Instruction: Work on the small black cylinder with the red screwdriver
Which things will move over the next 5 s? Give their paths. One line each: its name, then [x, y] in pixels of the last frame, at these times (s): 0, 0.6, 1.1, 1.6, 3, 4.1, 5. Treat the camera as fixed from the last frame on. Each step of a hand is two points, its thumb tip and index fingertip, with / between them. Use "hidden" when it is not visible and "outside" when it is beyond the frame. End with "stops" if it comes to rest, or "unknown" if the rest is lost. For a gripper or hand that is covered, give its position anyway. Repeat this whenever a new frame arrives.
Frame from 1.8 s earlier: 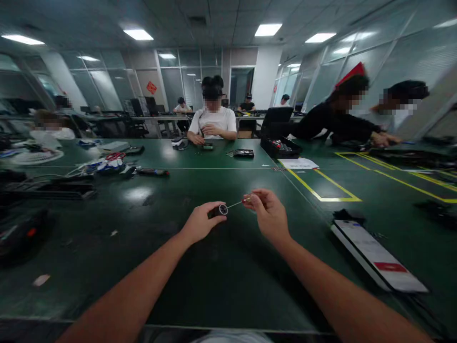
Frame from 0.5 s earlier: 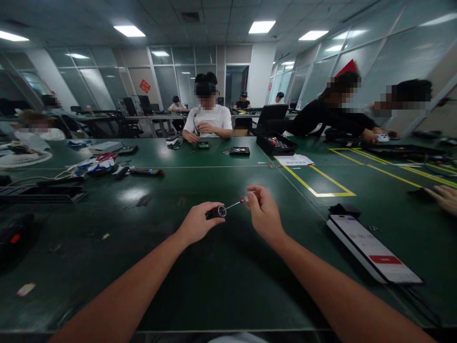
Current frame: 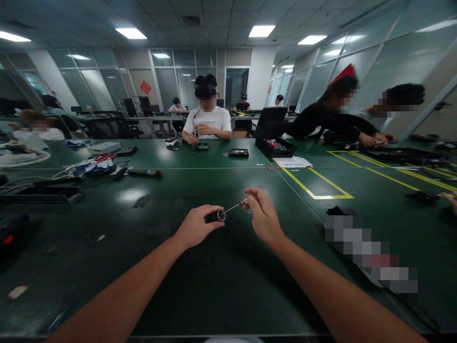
right hand: [249, 195]/[243, 192] [245, 197]/[240, 203] [253, 190]/[248, 197] [250, 194]/[245, 197] [248, 196]/[242, 199] stops

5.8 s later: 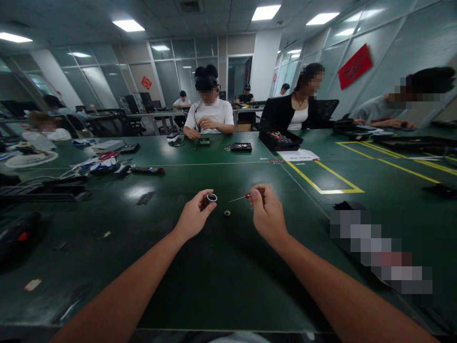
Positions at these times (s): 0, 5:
left hand: [215, 204]/[213, 191] [112, 198]/[113, 195]

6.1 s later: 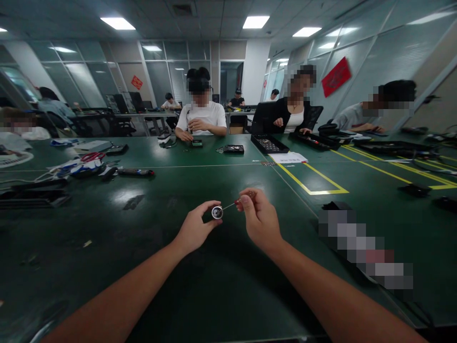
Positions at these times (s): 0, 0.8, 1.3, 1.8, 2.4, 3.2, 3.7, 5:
right hand: [243, 195]/[239, 196] [245, 196]/[237, 195] [240, 195]/[236, 195] [242, 195]/[238, 200] [250, 187]/[246, 194] [245, 195]/[238, 204] stops

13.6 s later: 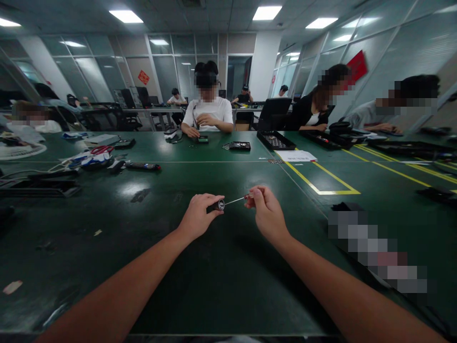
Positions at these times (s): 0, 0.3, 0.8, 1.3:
small black cylinder with silver rim: [216, 206] [217, 207] [216, 207] [212, 197]
small round insert: [221, 204] [222, 206] [226, 205] [233, 211]
left hand: [221, 211]/[225, 198] [221, 213]/[226, 200] [222, 213]/[225, 199] [216, 201]/[216, 187]

